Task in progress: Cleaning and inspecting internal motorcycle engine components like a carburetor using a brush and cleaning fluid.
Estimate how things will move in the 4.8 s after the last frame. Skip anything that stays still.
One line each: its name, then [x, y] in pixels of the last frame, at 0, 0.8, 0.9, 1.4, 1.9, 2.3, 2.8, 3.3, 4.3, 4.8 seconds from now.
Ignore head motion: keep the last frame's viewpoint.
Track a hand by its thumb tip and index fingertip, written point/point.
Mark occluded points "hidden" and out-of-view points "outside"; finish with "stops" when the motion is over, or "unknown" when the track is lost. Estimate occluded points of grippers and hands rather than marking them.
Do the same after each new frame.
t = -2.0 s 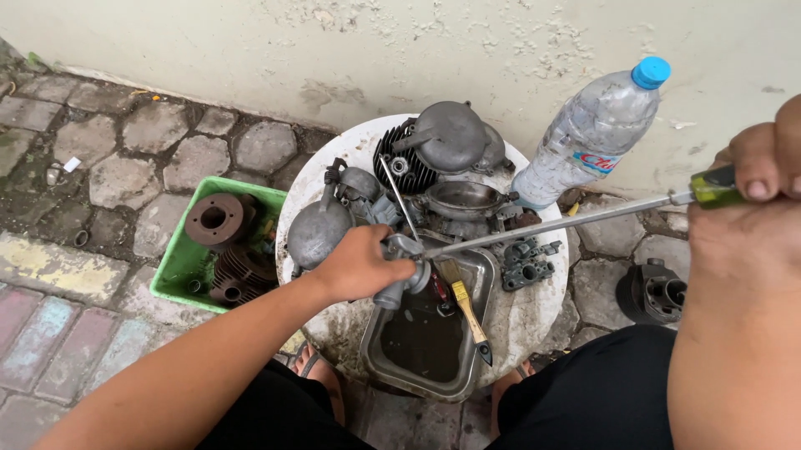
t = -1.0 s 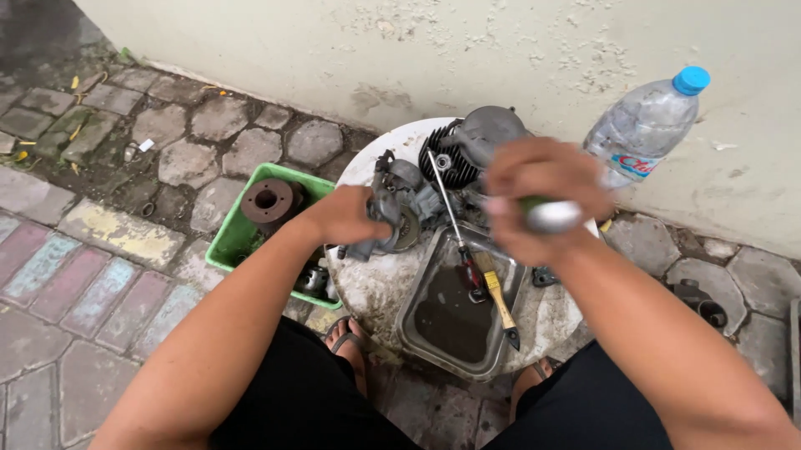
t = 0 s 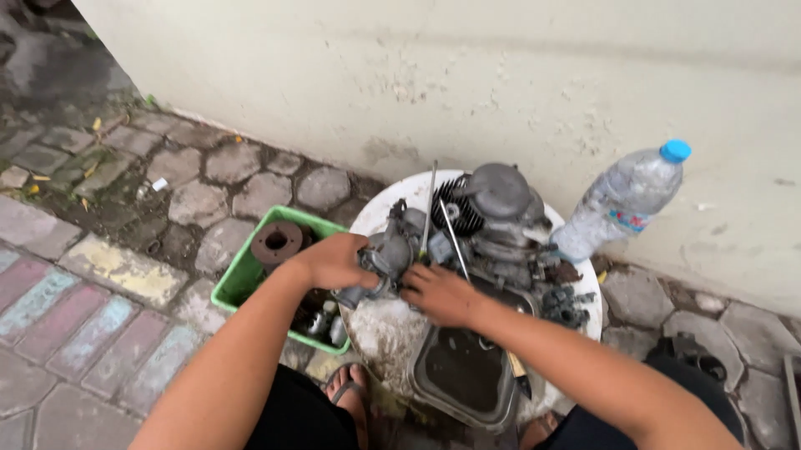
grey metal carburetor body: [373, 273] [444, 294] [450, 290] [478, 268] [473, 276] [468, 272] [452, 255] [444, 260] stops
plastic bottle with blue cap: [619, 204] [619, 204] [619, 204] [619, 204] [617, 194] [664, 184] [790, 144] [711, 179] [697, 193] outside
left hand: [391, 291]/[369, 262] [459, 298]/[436, 277] [469, 306]/[443, 278] [488, 272]/[469, 233] [485, 279]/[466, 239] [478, 280]/[459, 236] [461, 255]/[438, 219] [458, 262]/[433, 221] [452, 265]/[430, 224] [451, 262]/[431, 223]
right hand: [423, 311]/[405, 294] [497, 373]/[503, 332] [500, 367]/[512, 332] [636, 197]/[709, 144] [616, 202]/[666, 139] [669, 192]/[766, 135] outside [735, 167]/outside [714, 183]/outside outside

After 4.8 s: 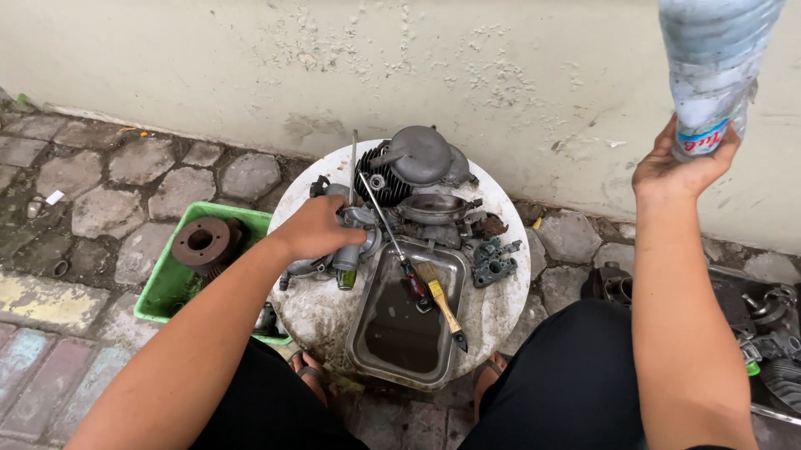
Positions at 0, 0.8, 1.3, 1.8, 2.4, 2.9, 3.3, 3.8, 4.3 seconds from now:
grey metal carburetor body: [357, 235] [380, 245] [391, 253] [388, 251] [388, 257] [387, 261] [388, 262] [387, 260] [386, 247]
plastic bottle with blue cap: [710, 69] [528, 242] [502, 271] [499, 270] [511, 274] [508, 273] [510, 278] [514, 284] [513, 284]
left hand: [364, 238]/[345, 200] [399, 246]/[371, 226] [411, 262]/[384, 240] [391, 268]/[381, 236] [378, 275]/[387, 233] [378, 282]/[391, 243] [379, 281]/[394, 242] [375, 277]/[392, 240] [384, 263]/[384, 230]
right hand: [733, 129]/[714, 110] [517, 208]/[506, 186] [478, 266]/[470, 235] [480, 260]/[466, 236] [475, 261]/[458, 238] [478, 259]/[454, 242] [480, 262]/[448, 246] [475, 266]/[443, 257] [475, 267]/[442, 263]

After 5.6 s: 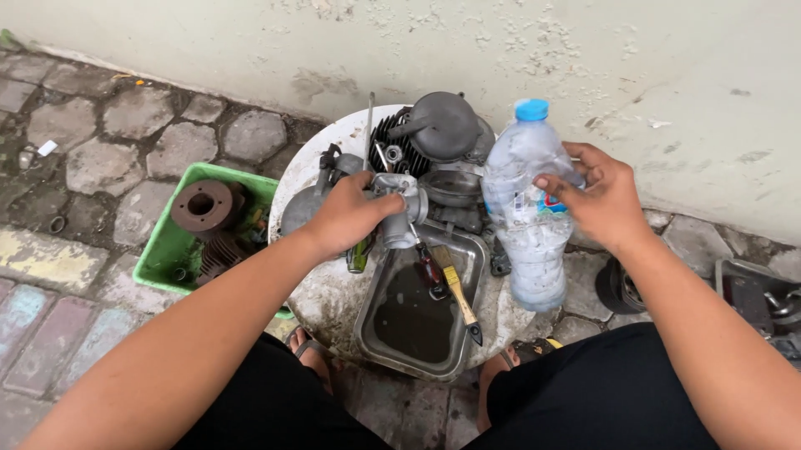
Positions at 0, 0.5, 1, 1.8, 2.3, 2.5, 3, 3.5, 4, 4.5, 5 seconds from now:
grey metal carburetor body: [399, 206] [436, 222] [453, 254] [433, 236] [418, 228] [418, 228] [419, 233] [420, 234] [420, 229] stops
plastic bottle with blue cap: [531, 210] [515, 167] [498, 198] [560, 162] [582, 134] [578, 132] [568, 138] [580, 137] [563, 154] [572, 151] [565, 152]
left hand: [409, 203]/[374, 182] [439, 229]/[441, 200] [446, 265]/[456, 239] [425, 247]/[428, 226] [415, 246]/[421, 208] [407, 249]/[417, 215] [407, 251]/[417, 215] [409, 252]/[417, 215] [416, 247]/[419, 211] [414, 240]/[409, 201] [411, 224]/[403, 204]
right hand: [544, 184]/[553, 150] [547, 156]/[560, 148] [489, 263]/[477, 216] [527, 181]/[551, 142] [561, 163]/[518, 133] [552, 151]/[500, 147] [539, 157]/[492, 159] [548, 162]/[502, 147] [557, 179]/[508, 142] [563, 177]/[514, 144] [556, 180]/[504, 147]

